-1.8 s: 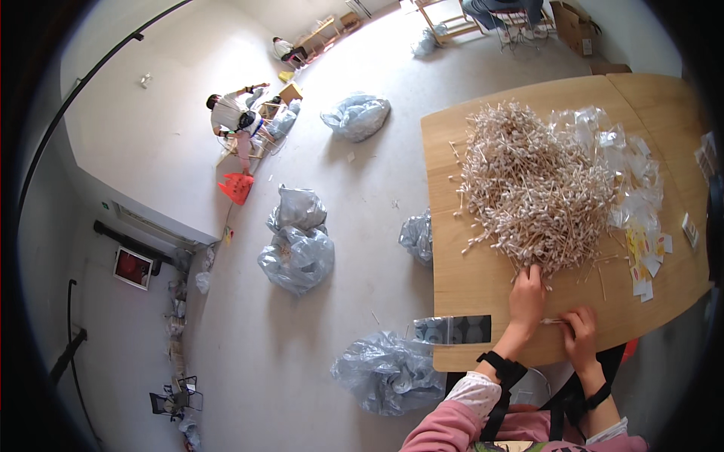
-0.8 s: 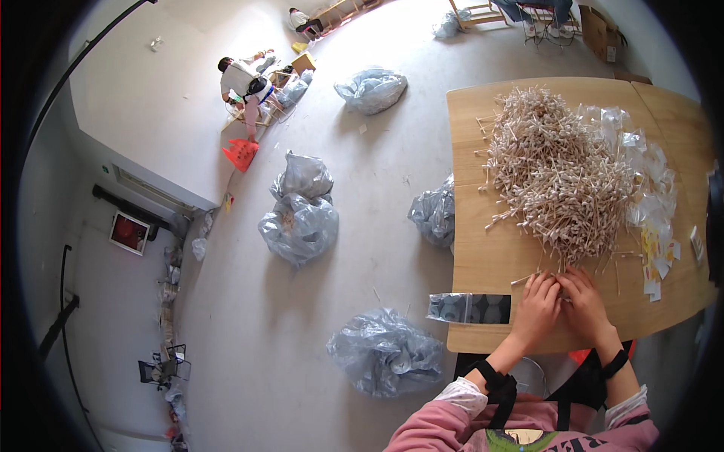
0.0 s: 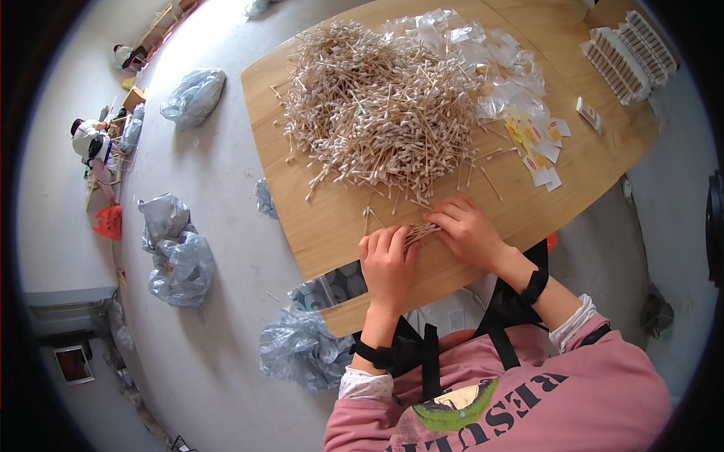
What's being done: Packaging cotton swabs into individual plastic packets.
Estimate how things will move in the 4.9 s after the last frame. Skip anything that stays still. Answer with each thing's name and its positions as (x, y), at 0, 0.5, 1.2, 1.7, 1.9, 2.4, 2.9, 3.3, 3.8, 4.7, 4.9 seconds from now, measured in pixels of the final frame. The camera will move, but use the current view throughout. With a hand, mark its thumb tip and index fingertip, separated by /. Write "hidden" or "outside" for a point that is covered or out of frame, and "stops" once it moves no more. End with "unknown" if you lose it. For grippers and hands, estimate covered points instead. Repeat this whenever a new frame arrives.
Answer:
small bunch of cotton swabs: (420, 232) (421, 239) (423, 253) (420, 251) (411, 235) (415, 244) (416, 248) (407, 236) (421, 248) stops
single wooden cotton swab: hidden hidden hidden hidden hidden hidden (386, 257) (376, 237) (391, 248) (393, 243) (380, 243)
left hand: (413, 245)/(408, 227) (411, 250)/(412, 240) (417, 265)/(419, 255) (451, 256)/(414, 220) (444, 230)/(399, 201) (455, 255)/(408, 223) (454, 267)/(407, 235) (445, 244)/(394, 212) (461, 265)/(414, 228) (391, 236)/(380, 248) (383, 236)/(378, 246)
right hand: (439, 234)/(431, 220) (462, 230)/(449, 223) (442, 221)/(436, 218) (462, 221)/(458, 212) (466, 224)/(462, 216) (462, 227)/(462, 220) stops

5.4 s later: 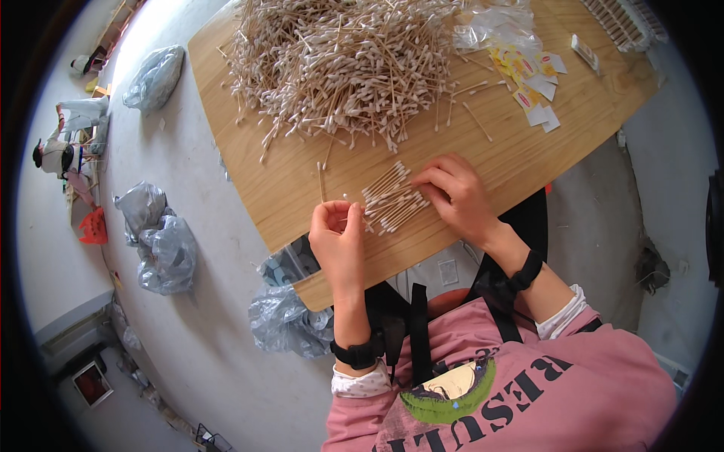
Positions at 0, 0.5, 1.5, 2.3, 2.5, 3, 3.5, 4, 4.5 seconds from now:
small bunch of cotton swabs: (394, 198) (394, 198) (411, 182) (386, 186) (387, 192) (393, 198) stops
single wooden cotton swab: (402, 189) (401, 243) (467, 167) (453, 150) stops
single wooden cotton swab: (350, 209) (334, 216) hidden hidden hidden hidden hidden hidden hidden
left hand: (353, 201)/(350, 205) (340, 210)/(335, 206) (456, 197)/(422, 170) (434, 187)/(373, 156) (438, 196)/(372, 164) (432, 205)/(372, 171) (433, 219)/(382, 178) (338, 247)/(309, 228) (344, 234)/(335, 203)
right hand: (425, 187)/(420, 183) (430, 224)/(422, 221) (490, 167)/(488, 166) (465, 186)/(461, 169) (458, 194)/(455, 178) (444, 200)/(439, 185) (445, 204)/(439, 187) (403, 235)/(408, 172) (435, 186)/(421, 145)

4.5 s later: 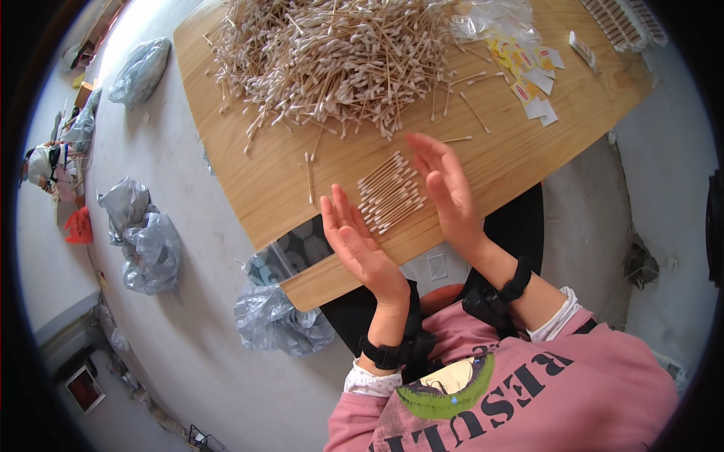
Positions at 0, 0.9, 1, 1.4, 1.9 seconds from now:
left hand: (336, 228)/(325, 196) (323, 202)/(322, 164) (326, 198)/(327, 161) (349, 203)/(326, 168) (443, 213)/(381, 165)
right hand: (435, 177)/(418, 134) (434, 140)/(403, 127) (431, 149)/(400, 136) (451, 151)/(413, 138) (480, 164)/(454, 143)

